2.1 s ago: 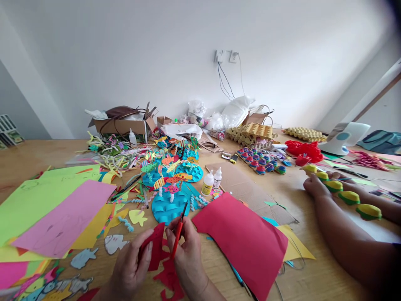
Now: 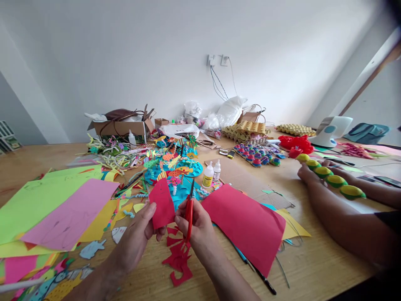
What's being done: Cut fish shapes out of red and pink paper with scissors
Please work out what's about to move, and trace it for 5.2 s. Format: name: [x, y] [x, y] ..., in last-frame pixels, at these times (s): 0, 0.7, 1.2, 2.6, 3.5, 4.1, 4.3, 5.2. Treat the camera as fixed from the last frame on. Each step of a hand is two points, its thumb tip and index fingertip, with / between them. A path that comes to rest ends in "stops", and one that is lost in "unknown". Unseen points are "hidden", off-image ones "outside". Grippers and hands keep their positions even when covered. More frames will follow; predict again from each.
red-handled scissors: [190, 213] [192, 240] [183, 251] [187, 253] [189, 251] [194, 253] [194, 254] [199, 261]
small red paper piece with fish outline: [162, 203] [155, 201] [156, 198] [159, 205] [162, 205] [164, 206] [165, 207] [168, 209]
left hand: [159, 204]/[165, 219] [168, 215]/[162, 229] [175, 213]/[172, 227] [181, 214]/[178, 223] [181, 215]/[181, 224] [184, 217]/[182, 229] [185, 219]/[184, 229] [185, 225]/[185, 236]
right hand: [175, 218]/[180, 210] [181, 237]/[186, 251] [174, 247]/[179, 261] [175, 244]/[179, 256] [178, 235]/[184, 256] [185, 241]/[181, 259] [187, 241]/[181, 259] [190, 251]/[187, 273]

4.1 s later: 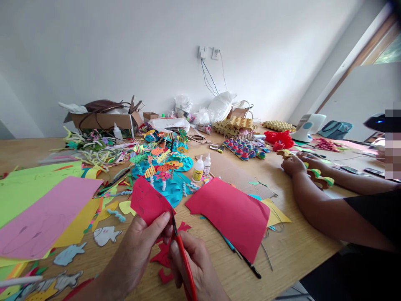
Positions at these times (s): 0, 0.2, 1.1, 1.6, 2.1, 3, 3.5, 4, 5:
red-handled scissors: [182, 249] [183, 250] [188, 257] [188, 262] stops
small red paper piece with fish outline: [150, 202] [151, 203] [155, 205] [157, 207] [159, 211] [160, 211] [160, 213] [160, 216] [162, 218]
left hand: [172, 212]/[170, 225] [173, 214]/[172, 225] [173, 220]/[173, 232] [174, 229]/[169, 239] [176, 232]/[173, 241] [172, 237]/[168, 248] [170, 225]/[164, 238] [171, 225]/[168, 233] [175, 224]/[167, 239]
right hand: [172, 238]/[169, 256] [174, 238]/[169, 256] [178, 247]/[176, 270] [176, 258]/[183, 282] [174, 258]/[183, 286] [174, 264]/[175, 290] [174, 267]/[193, 286] [173, 264]/[182, 289] [179, 257]/[170, 285]

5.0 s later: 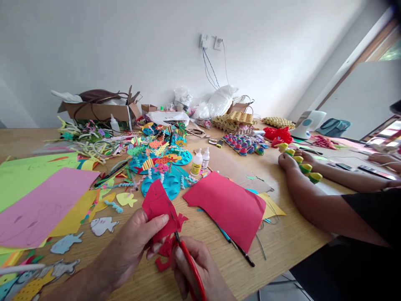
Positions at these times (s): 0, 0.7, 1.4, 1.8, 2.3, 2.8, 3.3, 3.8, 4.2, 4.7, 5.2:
red-handled scissors: [185, 253] [185, 253] [185, 255] [185, 255] [185, 255] [184, 256] [184, 256] [186, 260] [194, 267] [192, 264] [190, 264]
small red paper piece with fish outline: [160, 209] [160, 210] [162, 217] [161, 218] [162, 220] [162, 220] [162, 221] [160, 229] [171, 236] stops
left hand: [172, 215]/[164, 229] [171, 217]/[164, 232] [171, 215]/[167, 224] [172, 217]/[169, 225] [172, 218]/[167, 229] [171, 219]/[167, 231] [171, 221]/[166, 236] [165, 209]/[160, 213] [169, 219]/[159, 219] [174, 230]/[170, 229] [177, 222]/[166, 232]
right hand: [177, 246]/[167, 272] [176, 246]/[173, 270] [176, 249]/[174, 274] [176, 251]/[177, 276] [175, 252]/[180, 274] [173, 253]/[175, 276] [171, 253]/[170, 276] [171, 257]/[189, 275] [177, 250]/[175, 273] [179, 252]/[172, 278] [178, 253]/[168, 277]

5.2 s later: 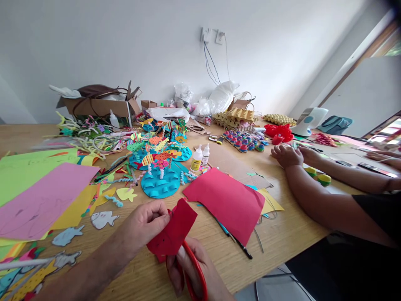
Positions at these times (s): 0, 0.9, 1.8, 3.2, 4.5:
red-handled scissors: [189, 255] [191, 260] [192, 261] [198, 269] [188, 261]
small red paper piece with fish outline: [173, 230] [177, 232] [178, 234] [171, 242] [166, 235]
left hand: [176, 215]/[166, 225] [179, 220]/[168, 228] [180, 220]/[168, 230] [174, 225]/[165, 230] [173, 216]/[171, 218]
right hand: [178, 245]/[168, 268] [177, 245]/[171, 274] [180, 248]/[172, 272] [180, 254]/[186, 282] [169, 249]/[168, 277]

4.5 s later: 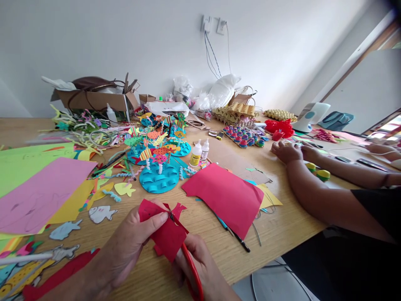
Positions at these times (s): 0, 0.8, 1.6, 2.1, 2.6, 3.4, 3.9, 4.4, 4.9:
small red paper piece with fish outline: [164, 229] [164, 230] [158, 232] [155, 232] [155, 230] [152, 231] [148, 232] stops
left hand: [171, 211]/[169, 213] [172, 214]/[170, 215] [169, 219]/[167, 219] [168, 218]/[170, 220] [168, 217]/[173, 215] [167, 220]/[177, 204] [167, 222]/[175, 213] [165, 219]/[175, 209] [167, 223]/[176, 215]
right hand: [166, 243]/[166, 270] [169, 245]/[177, 268] [168, 252]/[181, 273] [172, 252]/[188, 270] [171, 253]/[185, 272] [170, 253]/[185, 271] [166, 257]/[185, 273] stops

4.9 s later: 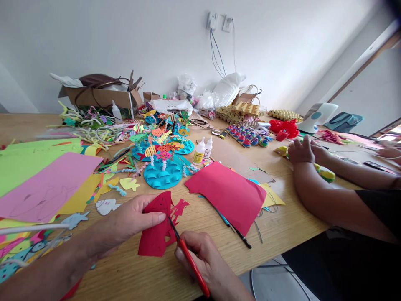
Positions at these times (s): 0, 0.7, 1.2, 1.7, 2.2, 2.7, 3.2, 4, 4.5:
small red paper piece with fish outline: [155, 225] [154, 224] [156, 224] [162, 223] [167, 229] stops
left hand: [172, 216]/[181, 209] [171, 216]/[178, 212] [173, 216]/[181, 211] [178, 212]/[182, 196] [179, 214]/[181, 212] stops
right hand: [173, 249]/[188, 265] [173, 251]/[188, 265] [174, 251]/[191, 263] [176, 243]/[181, 266] [175, 238]/[180, 265] [177, 236]/[180, 263] [173, 239]/[182, 261] [175, 238]/[182, 259] [174, 239]/[185, 260]

